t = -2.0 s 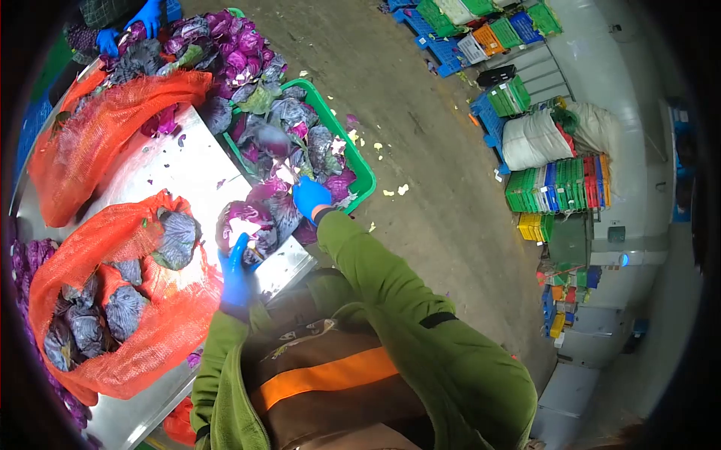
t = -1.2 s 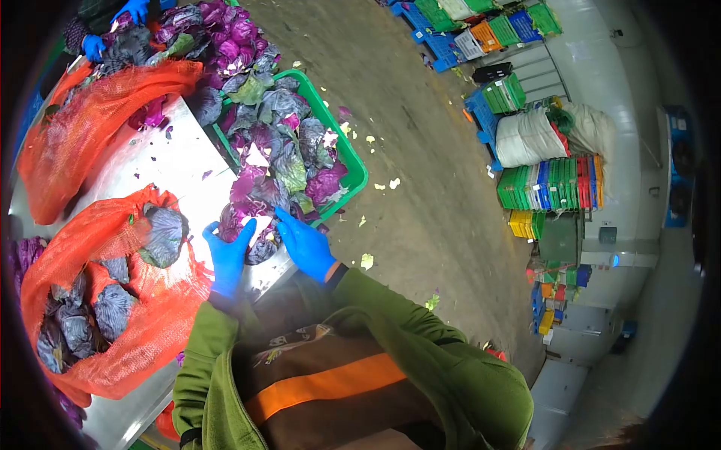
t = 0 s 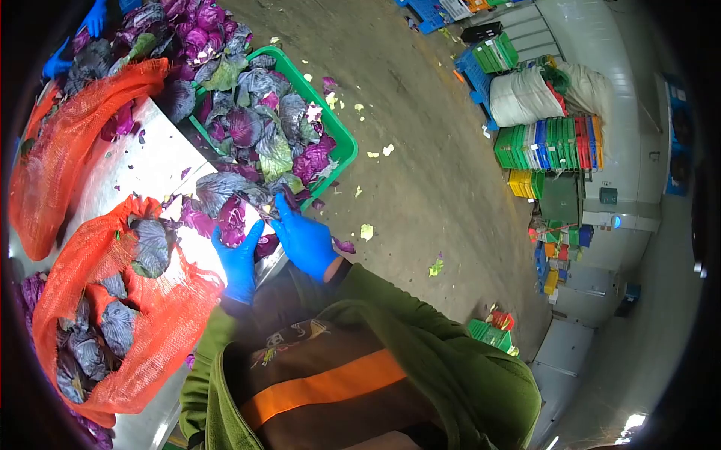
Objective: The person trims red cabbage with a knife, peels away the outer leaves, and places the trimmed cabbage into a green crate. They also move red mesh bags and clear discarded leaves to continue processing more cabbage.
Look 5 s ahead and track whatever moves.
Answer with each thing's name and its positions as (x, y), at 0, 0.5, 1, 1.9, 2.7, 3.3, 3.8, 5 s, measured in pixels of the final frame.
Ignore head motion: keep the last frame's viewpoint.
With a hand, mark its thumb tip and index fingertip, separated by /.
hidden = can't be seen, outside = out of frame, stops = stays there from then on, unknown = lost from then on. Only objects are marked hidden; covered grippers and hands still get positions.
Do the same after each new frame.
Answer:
red cabbage head: (246, 223) (247, 220) (250, 219) (230, 223) (229, 223) (241, 229) (217, 249) (227, 221)
curved knife: (266, 202) (261, 189) (273, 190) hidden hidden (246, 160) (278, 127) (239, 199)
dark purple cabbage leaf: hidden hidden (280, 222) (273, 201) stops
large purple cabbage leaf: hidden hidden hidden hidden hidden (246, 187) (261, 144) (248, 150)
left hand: (259, 230)/(223, 220) (257, 216)/(225, 218) (272, 224)/(223, 214) (230, 227)/(203, 207) (233, 220)/(207, 201) (250, 242)/(211, 211) (222, 276)/(182, 238) (231, 214)/(195, 200)
right hand: (274, 227)/(282, 193) (276, 207)/(283, 183) (279, 204)/(287, 187) (273, 179)/(275, 164) (245, 208)/(245, 181) (251, 179)/(260, 170) (263, 151)/(280, 142) (256, 222)/(260, 196)

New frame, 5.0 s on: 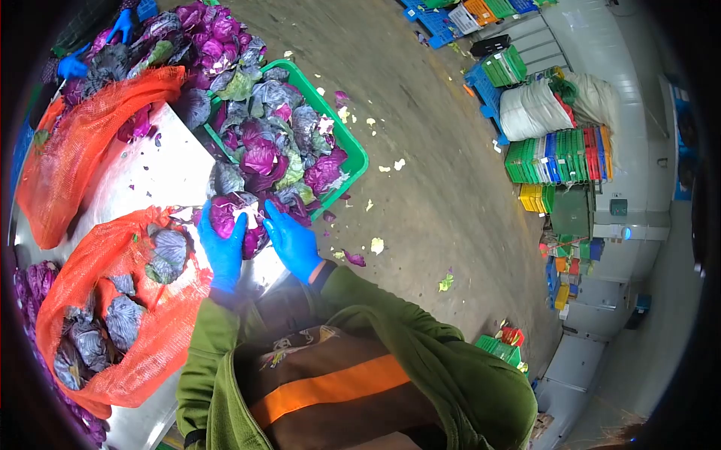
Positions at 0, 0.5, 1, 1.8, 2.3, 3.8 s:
red cabbage head: (238, 224) (239, 224) (237, 231) (237, 228) (231, 239) (234, 226)
curved knife: (250, 202) (250, 181) (246, 186) (260, 182) (256, 187) (233, 187)
left hand: (242, 217)/(208, 202) (249, 221)/(211, 206) (243, 237)/(206, 214) (251, 230)/(207, 210) (250, 253)/(202, 233) (250, 228)/(210, 204)
right hand: (265, 225)/(270, 201) (266, 199)/(272, 183) (254, 212)/(259, 212) (261, 216)/(270, 215) (257, 213)/(265, 208) (241, 227)/(249, 193)

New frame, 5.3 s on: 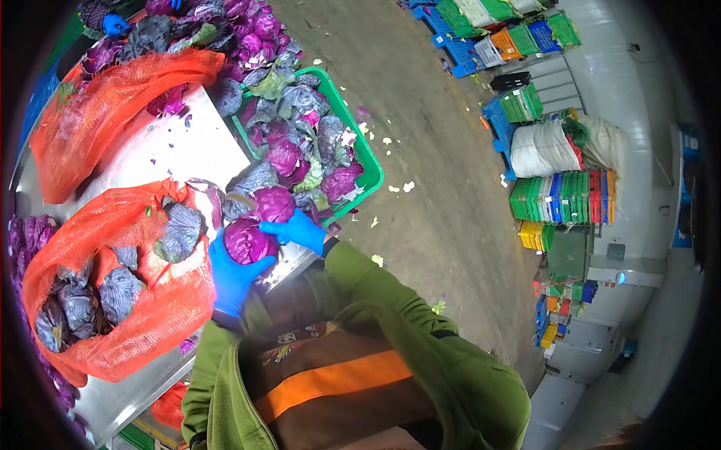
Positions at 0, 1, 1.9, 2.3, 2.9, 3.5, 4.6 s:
red cabbage head: (249, 242) (250, 241) (243, 243) (241, 247) (240, 248) (232, 238) (243, 225)
curved knife: (244, 202) (249, 212) (269, 190) (249, 200) (247, 192) (249, 200) (248, 186)
large blue-grey cabbage leaf: (252, 182) (252, 182) (252, 182) (252, 182) (252, 182) (263, 169) (248, 126)
cupped purple cabbage leaf: (274, 205) (275, 168) (279, 159) (279, 159) (279, 159) hidden hidden
left hand: (269, 261)/(222, 228) (263, 267)/(239, 211) (259, 254)/(215, 222) (257, 255)/(206, 229) (252, 261)/(209, 232) (235, 235)/(210, 225) (259, 252)/(219, 206)
right hand: (260, 231)/(255, 208) (269, 245)/(270, 221) (270, 218)/(269, 220) (250, 222)/(253, 223) (253, 218)/(263, 223) (257, 212)/(267, 210) (263, 223)/(272, 211)

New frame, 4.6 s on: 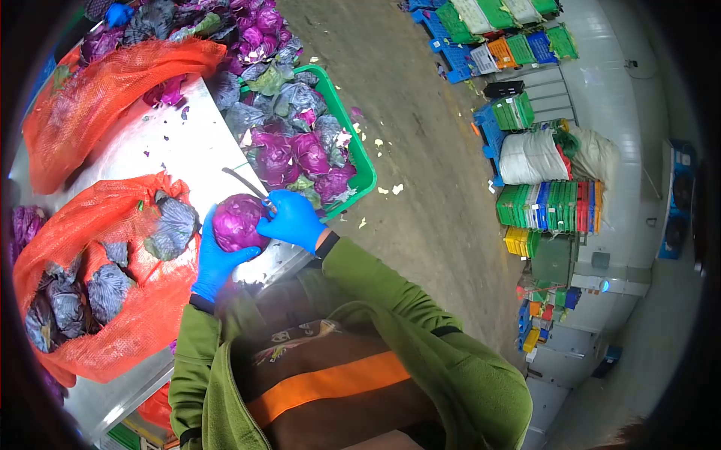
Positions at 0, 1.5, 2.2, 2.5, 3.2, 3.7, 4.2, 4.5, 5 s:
red cabbage head: (240, 224) (259, 246) (239, 239) (236, 232) (247, 229) (253, 229) (252, 226) (252, 223) (239, 242)
curved knife: (247, 184) (282, 199) (322, 178) (326, 169) (270, 198) (258, 222) (249, 212) (257, 201) (246, 219)
small purple cabbage leaf: hidden hidden (280, 220) (295, 205) hidden hidden hidden hidden hidden
left hand: (256, 252)/(216, 204) (273, 276)/(239, 222) (247, 252)/(223, 220) (243, 246)/(218, 214) (267, 255)/(223, 207) (272, 254)/(222, 210) (274, 248)/(233, 206) (276, 246)/(233, 205) (241, 235)/(219, 227)
right hand: (261, 223)/(270, 211) (267, 240)/(271, 230) (292, 198)/(296, 202) (309, 180)/(310, 188) (280, 224)/(274, 215) (280, 239)/(279, 217) (267, 225)/(274, 200) (272, 208)/(277, 195) (257, 223)/(267, 218)

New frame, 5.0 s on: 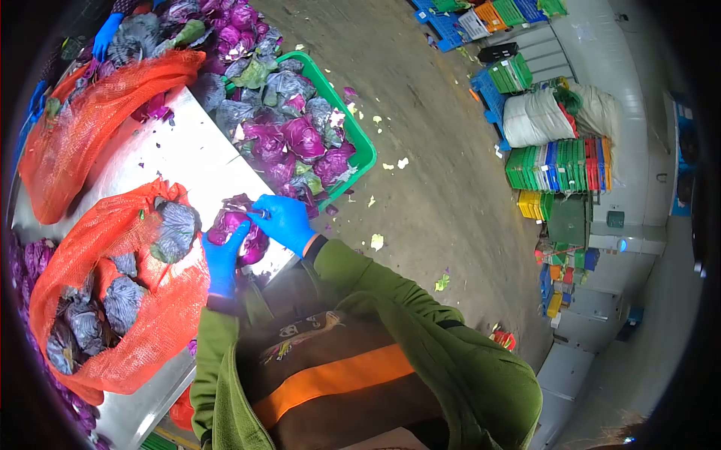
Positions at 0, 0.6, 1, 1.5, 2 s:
red cabbage head: (239, 234) (229, 220) (231, 223) (237, 225) (217, 217)
curved knife: (242, 210) (272, 167) (261, 187) (255, 207) (276, 193)
left hand: (239, 227)/(218, 223) (221, 231)/(207, 214) (246, 234)/(201, 208) (253, 241)/(207, 209) (193, 227)/(203, 211)
right hand: (253, 212)/(262, 206) (277, 191)/(280, 188) (260, 218)/(262, 227) (265, 218)/(266, 230) (266, 232)/(258, 215)

